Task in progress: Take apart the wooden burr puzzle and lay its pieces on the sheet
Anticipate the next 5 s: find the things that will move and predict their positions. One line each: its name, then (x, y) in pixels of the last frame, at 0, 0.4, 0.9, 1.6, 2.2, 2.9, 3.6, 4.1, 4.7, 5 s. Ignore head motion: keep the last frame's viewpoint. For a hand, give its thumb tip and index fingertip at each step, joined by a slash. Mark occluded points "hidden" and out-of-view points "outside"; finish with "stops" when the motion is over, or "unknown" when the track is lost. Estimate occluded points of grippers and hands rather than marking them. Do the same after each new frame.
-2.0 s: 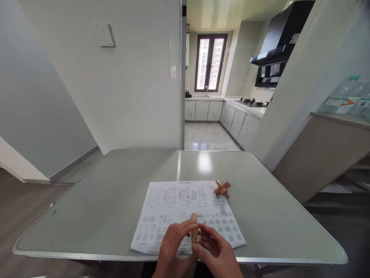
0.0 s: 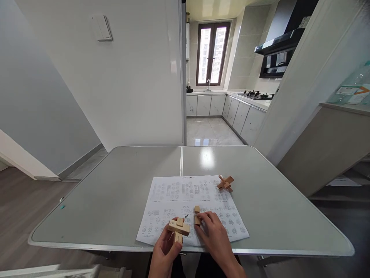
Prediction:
light wooden burr puzzle: (179, 229) (177, 230) (189, 250) (193, 251) (190, 258) (228, 201) stops
small light notched wooden block: (197, 215) (195, 235) (200, 254) hidden hidden hidden hidden hidden hidden hidden
left hand: (178, 238)/(176, 221) (179, 246)/(173, 219) outside/(189, 237) outside/(191, 236) outside/(191, 239) (151, 215)/(148, 205) stops
right hand: (199, 226)/(196, 219) (200, 247)/(200, 241) (208, 265)/(201, 246) (208, 247)/(198, 243) (203, 253)/(194, 264) (234, 200)/(233, 207) (236, 204)/(238, 208) (213, 216)/(213, 222) stops

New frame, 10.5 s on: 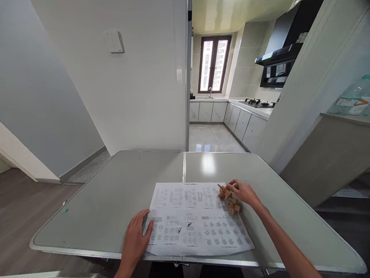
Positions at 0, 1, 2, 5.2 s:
brown slotted wooden puzzle slat: (225, 192) (192, 240) (196, 240) hidden
left hand: (152, 221)/(150, 211) (179, 231)/(194, 217) (195, 231)/(196, 216) unknown
right hand: (229, 185)/(229, 188) (196, 223)/(197, 229) (202, 232)/(199, 239) (208, 260)/(199, 274)

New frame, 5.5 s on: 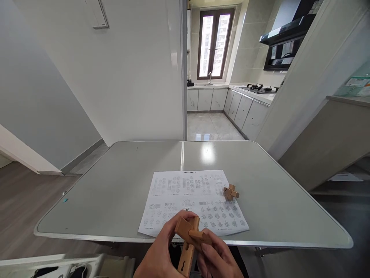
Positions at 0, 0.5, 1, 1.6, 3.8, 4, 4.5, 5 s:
brown slotted wooden puzzle slat: (188, 249) (185, 235) (180, 228) (183, 229) (164, 205) (179, 210) (189, 209) (196, 221)
brown notched wooden puzzle slat: (193, 235) (204, 220) (202, 210) stops
brown slotted wooden puzzle slat: hidden (186, 222) (180, 220) (182, 220) (213, 228) (218, 208) (214, 204) (212, 207)
left hand: outside/(193, 217) (194, 260)/(188, 209) (191, 243)/(179, 210) (192, 242)/(179, 209) (161, 211)/(164, 201) (177, 216)/(179, 205) (186, 212)/(185, 204) (197, 213)/(190, 220)
right hand: (202, 241)/(195, 252) (213, 226)/(210, 238) (207, 212)/(208, 221) (207, 212)/(209, 214) (220, 234)/(218, 249) (220, 212)/(218, 221) (214, 203)/(212, 205) (213, 205)/(211, 204)

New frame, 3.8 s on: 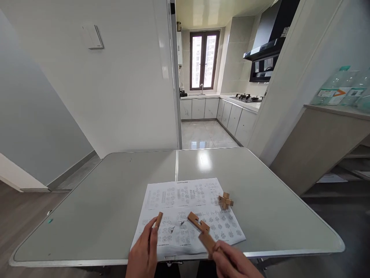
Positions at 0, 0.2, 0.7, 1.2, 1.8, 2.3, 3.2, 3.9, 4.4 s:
brown slotted wooden puzzle slat: (158, 222) (174, 225) (185, 224) (192, 237) (196, 235) (200, 230) hidden (147, 203) (147, 203)
brown notched wooden puzzle slat: (198, 223) (198, 223) (198, 223) (198, 223) (199, 223) (204, 223) hidden (151, 198) (151, 198)
brown slotted wooden puzzle slat: (209, 244) (214, 221) (210, 216) (208, 220) (206, 219) (211, 222) (159, 192) (155, 192) (155, 192)
left hand: (155, 228)/(158, 216) (172, 233)/(174, 220) (182, 227)/(181, 218) (193, 227)/(187, 236) (193, 223)/(187, 219) (214, 245)/(206, 212) (165, 192)/(158, 186) (144, 213)/(140, 206) (139, 219)/(142, 218)
right hand: (215, 250)/(215, 267) (216, 226)/(215, 235) (210, 215)/(209, 218) (210, 217)/(208, 217) (211, 217)/(208, 216) (215, 216)/(211, 216) (214, 217)/(211, 218) stops

